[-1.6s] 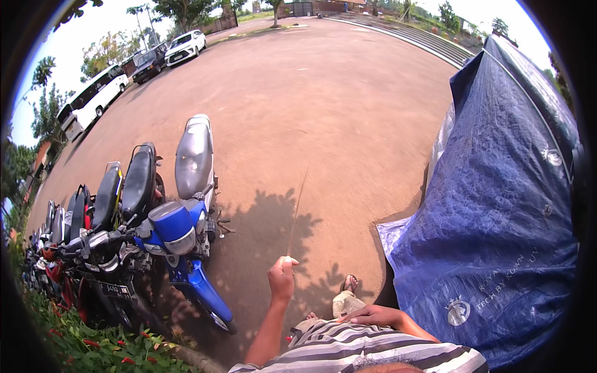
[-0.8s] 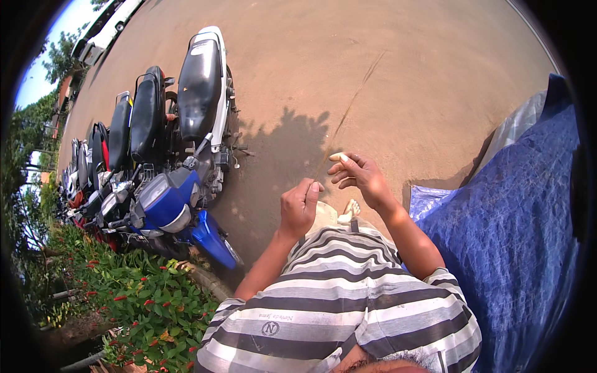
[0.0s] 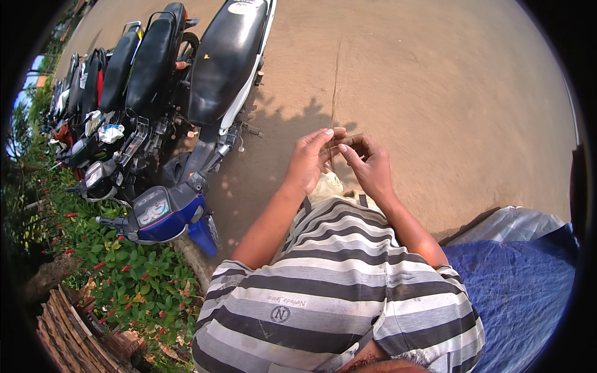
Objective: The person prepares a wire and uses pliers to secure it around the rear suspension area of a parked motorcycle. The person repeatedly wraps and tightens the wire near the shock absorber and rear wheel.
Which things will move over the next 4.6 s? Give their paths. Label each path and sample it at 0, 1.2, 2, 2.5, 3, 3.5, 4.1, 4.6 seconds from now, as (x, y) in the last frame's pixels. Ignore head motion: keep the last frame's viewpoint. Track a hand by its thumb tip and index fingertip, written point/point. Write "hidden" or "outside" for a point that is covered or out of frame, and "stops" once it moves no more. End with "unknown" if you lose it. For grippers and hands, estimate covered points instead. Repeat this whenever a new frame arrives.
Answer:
bundle of thin wire: (334, 107) (340, 62) (351, 60) (359, 60) (373, 58) (373, 63) (353, 16) outside
left hand: (328, 132)/(341, 134) (359, 79)/(360, 81) (373, 86)/(372, 85) (380, 89)/(379, 88) (387, 86)/(386, 86) (378, 74)/(386, 79) (353, 26)/(358, 38) (328, 0)/(327, 7)
right hand: (342, 148)/(346, 145) (370, 84)/(368, 84) (382, 89)/(382, 89) (390, 89)/(390, 88) (400, 82)/(399, 82) (391, 80)/(390, 86) (359, 22)/(366, 30) outside

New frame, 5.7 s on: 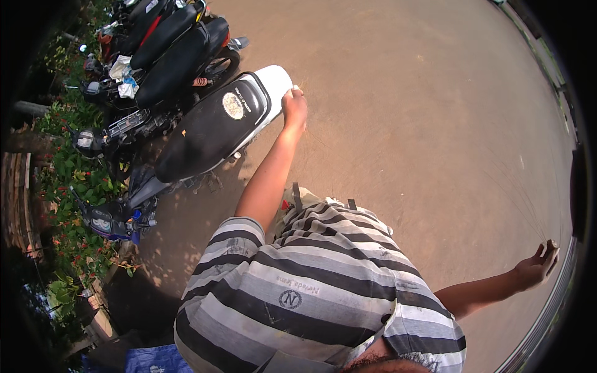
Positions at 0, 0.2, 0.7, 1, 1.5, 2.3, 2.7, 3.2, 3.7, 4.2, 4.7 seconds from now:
blue and white motorcycle with black seat: (182, 163) (182, 163) (182, 163) (182, 163) (182, 163) (189, 165) (188, 162) (186, 159) (183, 170) (194, 162) (194, 162)
bundle of thin wire: (299, 82) (289, 48) (362, 95) (328, 126) (203, 273) hidden hidden hidden hidden (212, 254) (266, 168)
few thin wire strands: (536, 219) (473, 202) hidden hidden hidden hidden hidden hidden hidden hidden hidden
left hand: (298, 87)/(305, 96) (281, 64)/(294, 73) (359, 107)/(371, 121) (320, 136)/(332, 144) (208, 266)/(208, 264) (161, 244)/(164, 235) (163, 229)/(164, 225) (168, 229)/(168, 225) (161, 241)/(161, 238) (190, 253)/(199, 250) (262, 190)/(261, 193)
right hand: (555, 254)/(554, 246) (496, 174)/(490, 178) (385, 130)/(378, 137) (365, 152)/(362, 160) (387, 147)/(380, 151) (294, 123)/(289, 122) (280, 131)/(273, 129) (277, 124)/(270, 122) (284, 154)/(279, 153) (301, 166)/(296, 172) (383, 170)/(375, 174)

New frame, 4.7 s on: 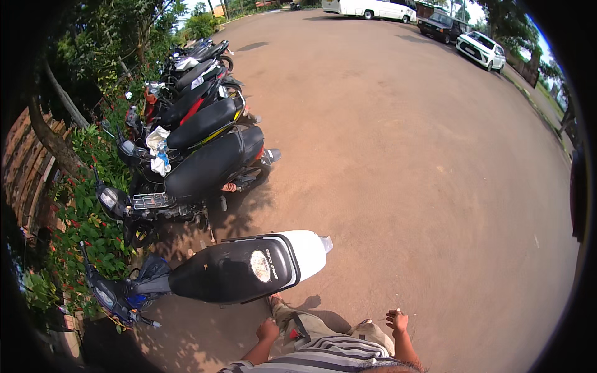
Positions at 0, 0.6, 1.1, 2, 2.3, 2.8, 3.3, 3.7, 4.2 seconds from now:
long-handled metal pliers: hidden hidden hidden hidden hidden (357, 226) (319, 201) (305, 198) (273, 228)
bundle of thin wire: (283, 306) (378, 198) (367, 162) hidden hidden hidden hidden hidden hidden
few thin wire strands: hidden hidden hidden (337, 163) (290, 165) (210, 146) (191, 263) (228, 276) (230, 278)
left hand: (276, 321)/(273, 322) (367, 218)/(365, 216) (362, 184)/(354, 189) (358, 222)/(361, 219) (353, 232)/(356, 233) (366, 229)/(375, 222) (327, 195)/(334, 191) (316, 185)/(314, 183) (286, 213)/(281, 212)
right hand: (400, 309)/(391, 312) (443, 284)/(436, 287) (462, 227)/(457, 234) (347, 149)/(350, 154) (280, 146)/(283, 155) (203, 121)/(200, 130) (198, 226)/(193, 232) (254, 243)/(254, 248) (241, 243)/(236, 253)

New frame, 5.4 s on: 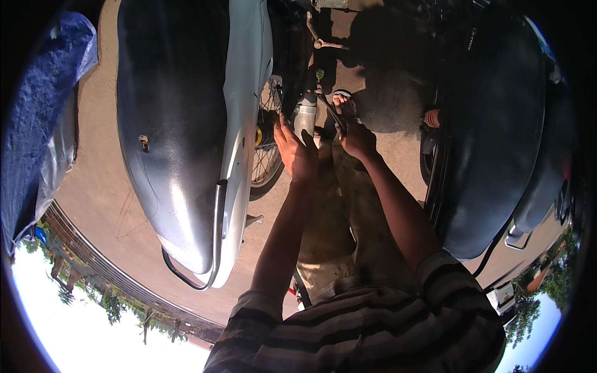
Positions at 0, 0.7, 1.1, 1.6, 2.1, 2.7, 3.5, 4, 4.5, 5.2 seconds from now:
long-handled metal pliers: (334, 114) (333, 96) (337, 111) (323, 110) (317, 129) (308, 125) (326, 128) (336, 100) (315, 100) (319, 83)
left hand: (303, 130)/(282, 117) (303, 147)/(313, 139) (301, 143)/(314, 133) (299, 136)/(304, 129) (301, 134)/(304, 130) (308, 129)/(304, 128) (305, 132)/(307, 131) (295, 140)/(301, 137) (292, 150)/(297, 148) (297, 149)/(305, 147)
right hand: (340, 126)/(344, 118) (345, 112)/(340, 92) (346, 127)/(343, 103) (335, 130)/(335, 108) (318, 139)/(318, 132) (297, 120)/(296, 119) (330, 143)/(328, 138) (344, 122)/(344, 100) (327, 121)/(325, 93) (342, 93)/(317, 85)

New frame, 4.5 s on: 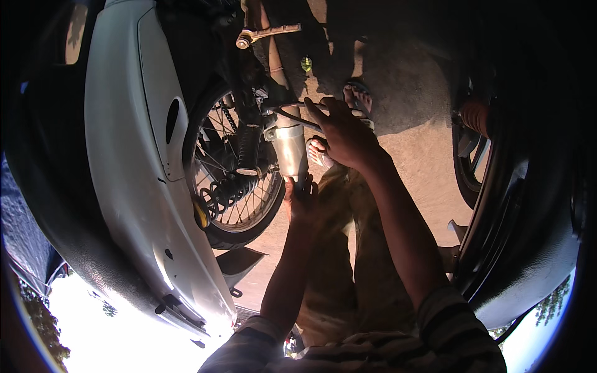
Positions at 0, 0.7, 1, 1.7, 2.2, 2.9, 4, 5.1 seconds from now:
long-handled metal pliers: (297, 115) (298, 88) (307, 102) (300, 93) (311, 87) (342, 34) (297, 84) (311, 89)
left hand: (285, 180)/(293, 173) (292, 177)/(305, 167) (294, 176)/(307, 166) (297, 174)/(308, 166) (292, 175)/(305, 168) stops
right hand: (321, 139)/(308, 101) (333, 96)/(291, 93) (326, 108)/(330, 94) (333, 86)/(327, 79) (337, 77)/(315, 68) (365, 21)/(345, 13) (330, 67)/(311, 61) (326, 91)/(319, 78)

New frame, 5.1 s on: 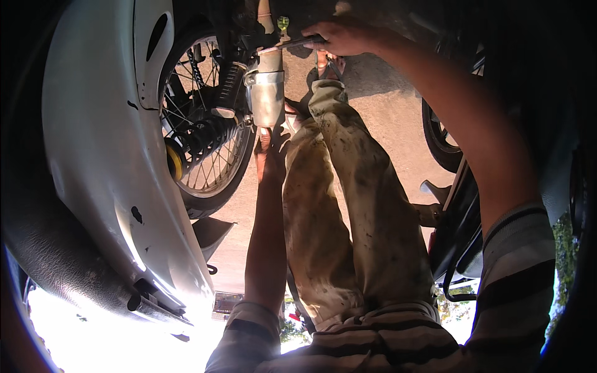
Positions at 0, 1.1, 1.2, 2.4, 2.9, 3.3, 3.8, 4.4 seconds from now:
long-handled metal pliers: (294, 43) (273, 67) (273, 64) (357, 96) (349, 109) stops
left hand: (263, 130)/(274, 124) (261, 130)/(273, 127) (262, 130)/(273, 126) (292, 160)/(280, 150) (298, 193)/(283, 175) (299, 225)/(295, 207) (274, 242)/(270, 233) (293, 238)/(289, 227)
right hand: (312, 45)/(304, 32) (305, 93)/(308, 86) (308, 90)/(310, 83) (357, 108)/(355, 112) (347, 148)/(352, 137) (322, 216)/(320, 210) (331, 187)/(335, 185) (300, 230)/(301, 221)

